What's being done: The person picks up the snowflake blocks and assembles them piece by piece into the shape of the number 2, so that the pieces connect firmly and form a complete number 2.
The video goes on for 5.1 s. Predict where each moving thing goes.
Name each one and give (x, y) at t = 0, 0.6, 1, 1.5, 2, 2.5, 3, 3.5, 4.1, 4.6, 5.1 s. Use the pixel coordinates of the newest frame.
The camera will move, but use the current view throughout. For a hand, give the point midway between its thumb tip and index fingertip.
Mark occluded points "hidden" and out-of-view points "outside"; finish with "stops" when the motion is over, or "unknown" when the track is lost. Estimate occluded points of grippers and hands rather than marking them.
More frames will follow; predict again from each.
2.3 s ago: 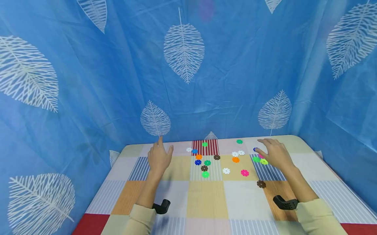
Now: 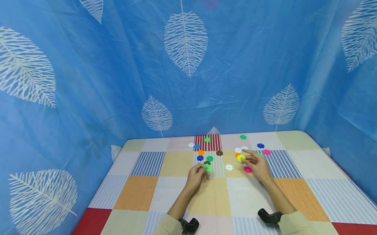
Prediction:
light green snowflake block: (207, 168) (211, 173) (213, 175) (213, 177) (206, 168) (205, 168) (207, 169) stops
yellow snowflake block: (241, 158) (218, 172) (217, 175) (215, 177) (208, 166) stops
brown snowflake block: (219, 153) (219, 153) (219, 153) (219, 153) (219, 153) (220, 152) (220, 163) (218, 167) (218, 168) (217, 170) (215, 165)
right hand: (245, 157) (220, 173) (219, 176) (219, 178) (219, 158) (219, 152) (222, 162) (219, 165) (219, 167) (219, 169) (218, 164)

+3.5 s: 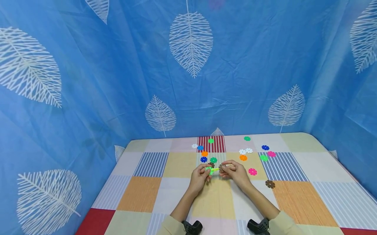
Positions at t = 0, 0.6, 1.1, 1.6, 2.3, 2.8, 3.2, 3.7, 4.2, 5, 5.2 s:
light green snowflake block: (211, 172) (212, 172) (212, 173) (212, 172) (215, 182) (214, 182) (210, 182) (206, 183) (206, 183) (203, 188) (204, 188)
yellow snowflake block: (215, 170) (215, 171) (216, 172) (214, 170) (216, 175) (214, 175) (213, 176) (210, 177) (209, 178) (206, 182) (206, 182)
brown snowflake block: (222, 168) (222, 169) (221, 172) (219, 166) (218, 170) (216, 170) (214, 171) (213, 173) (212, 175) (210, 181) (209, 181)
white snowflake block: hidden hidden hidden hidden hidden (234, 169) (224, 168) (220, 171) (218, 173) (215, 177) (215, 177)
left hand: (212, 169) (212, 170) (214, 172) (212, 169) (219, 173) (217, 173) (215, 169) (213, 171) (214, 171) stops
right hand: (224, 166) (223, 168) (223, 170) (222, 165) (224, 166) (233, 169) (225, 168) (222, 172) (222, 174) (219, 179) (219, 179)

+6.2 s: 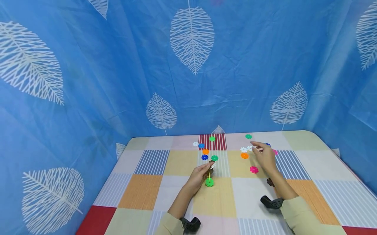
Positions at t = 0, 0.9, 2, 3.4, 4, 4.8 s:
light green snowflake block: (210, 182) (205, 182) (204, 184) (205, 190) stops
yellow snowflake block: (209, 176) (206, 176) (205, 179) (205, 183) stops
dark blue snowflake block: (268, 145) (263, 145) (219, 166) (214, 168) stops
pink snowflake block: (276, 153) (276, 153) (276, 153) (276, 153) (275, 153) (223, 165)
right hand: (254, 145) (268, 148) (222, 166) (263, 146) (278, 153) (226, 168)

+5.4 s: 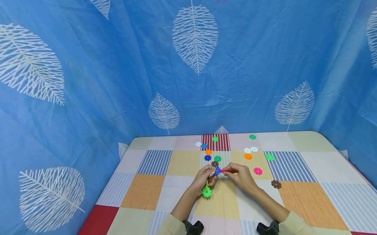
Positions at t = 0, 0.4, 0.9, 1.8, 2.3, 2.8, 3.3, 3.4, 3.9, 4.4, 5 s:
light green snowflake block: (207, 193) (206, 193) (202, 189) (196, 190) (198, 190) (203, 193) (203, 195) (203, 196) (203, 194) (183, 180) (176, 176)
yellow snowflake block: (207, 185) (207, 186) (201, 182) (194, 183) (197, 183) (202, 186) (203, 188) (203, 188) (202, 187) (180, 173) (173, 171)
white snowflake block: (212, 174) (212, 175) (203, 171) (196, 171) (198, 172) (204, 174) hidden hidden hidden (180, 160) (172, 157)
dark blue snowflake block: (217, 171) (217, 171) (207, 166) (199, 167) (201, 168) (208, 170) (210, 172) (210, 173) (209, 172) (183, 157) (174, 154)
pink snowflake block: (223, 171) (222, 171) (213, 164) (205, 165) (206, 165) (213, 167) (215, 171) (215, 171) (215, 169) (187, 153) (178, 150)
light blue snowflake block: (204, 146) (204, 146) (204, 146) (204, 146) (212, 146) (221, 167) (220, 169) (220, 170) (219, 168) (191, 150) (183, 146)
white snowflake block: (199, 144) (199, 144) (199, 144) (199, 144) (199, 144) (199, 144) (199, 144) (199, 144) (199, 144) (199, 144) (212, 142)
left hand: (217, 171) (217, 172) (208, 168) (201, 168) (203, 165) (210, 168) (212, 171) (213, 171) (210, 169) (184, 155) (174, 153)
right hand: (225, 173) (224, 173) (221, 154) (205, 146) (212, 146) (223, 165) (223, 168) (223, 168) (221, 166) (205, 146) (202, 146)

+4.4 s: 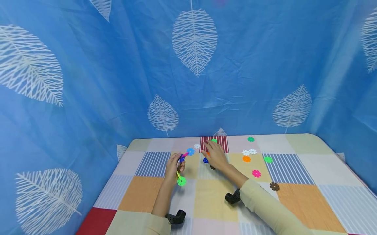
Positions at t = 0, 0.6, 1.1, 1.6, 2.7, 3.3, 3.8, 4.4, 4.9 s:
light green snowflake block: (181, 181) (174, 178) (178, 180) (185, 183) (199, 192) (218, 196) (215, 200) (216, 203) (216, 203)
yellow snowflake block: (178, 175) (172, 172) (176, 174) (182, 177) (197, 185) (214, 189) (212, 193) (212, 195) (211, 197)
white snowflake block: (178, 161) (170, 158) (175, 161) (182, 163) (198, 172) (212, 178) (210, 181) (209, 185) (209, 186)
dark blue snowflake block: (181, 159) (173, 156) (178, 158) (186, 161) (202, 169) (213, 173) (211, 174) (212, 178) (212, 179)
pink snowflake block: (186, 155) (177, 152) (182, 154) (189, 157) (206, 166) (217, 170) (216, 172) stops
light blue snowflake block: (190, 151) (181, 148) (187, 150) (194, 154) (211, 164) (222, 165) (220, 168) (219, 170) (220, 171)
brown snowflake block: (213, 167) (213, 167) (213, 167) (213, 167) (213, 167) (258, 178) (252, 175) (227, 170) (226, 171)
white snowflake block: (197, 146) (211, 144) (221, 142) hidden hidden (264, 161) stops
orange snowflake block: (207, 154) hidden hidden (249, 156) (256, 166) stops
light green snowflake block: (214, 141) (214, 141) (228, 142) (260, 147) (265, 148) stops
orange snowflake block: (247, 159) (247, 159) (247, 159) (271, 165) hidden hidden (276, 167) stops
dark green snowflake block: (251, 139) (251, 139) (251, 139) (251, 139) (255, 149) stops
light green snowflake block: (268, 159) (268, 159) (268, 159) (273, 160) (277, 161) stops
left hand: (182, 156) (173, 154) (178, 156) (186, 159) (203, 168) (215, 169) (217, 168) (218, 171) (218, 172)
right hand: (204, 148) (200, 148) (217, 146) (247, 149) (253, 150) (260, 179) (254, 176) (229, 172) (227, 174)

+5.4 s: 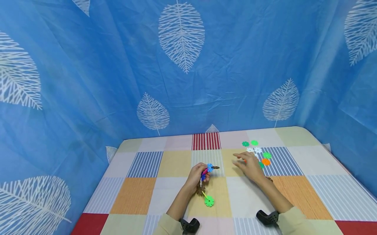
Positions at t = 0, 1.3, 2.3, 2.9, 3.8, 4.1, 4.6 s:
light green snowflake block: (210, 201) (210, 200) (210, 200) (211, 200) (211, 200) (212, 200) (231, 206)
yellow snowflake block: (204, 195) (205, 193) (205, 194) (206, 194) (205, 194) (206, 195) (223, 205)
brown snowflake block: (201, 190) (201, 190) (201, 190) (201, 190) (201, 191) (202, 191) (217, 204)
white snowflake block: (201, 183) (201, 183) (201, 184) (201, 183) (201, 183) (201, 184) (211, 198)
dark blue snowflake block: (203, 176) (202, 177) (203, 177) (202, 177) (202, 178) (202, 178) (207, 192)
pink snowflake block: (206, 172) (204, 171) (204, 172) (203, 171) (203, 172) (203, 173) (207, 186)
light blue snowflake block: (210, 168) (208, 167) (208, 167) (207, 167) (207, 167) (207, 167) (206, 179)
brown snowflake block: (216, 168) (214, 166) (214, 165) (212, 165) (211, 164) (211, 165) (210, 173)
white snowflake block: (256, 156) (221, 166) (219, 164) (217, 163) (216, 163) (217, 164) (214, 170)
orange snowflake block: (248, 161) (248, 161) (248, 161) (244, 159) (224, 165) (224, 167) (221, 169)
right hand: (235, 159) (223, 166) (227, 160) (243, 161) (227, 168) (226, 170) (224, 170)

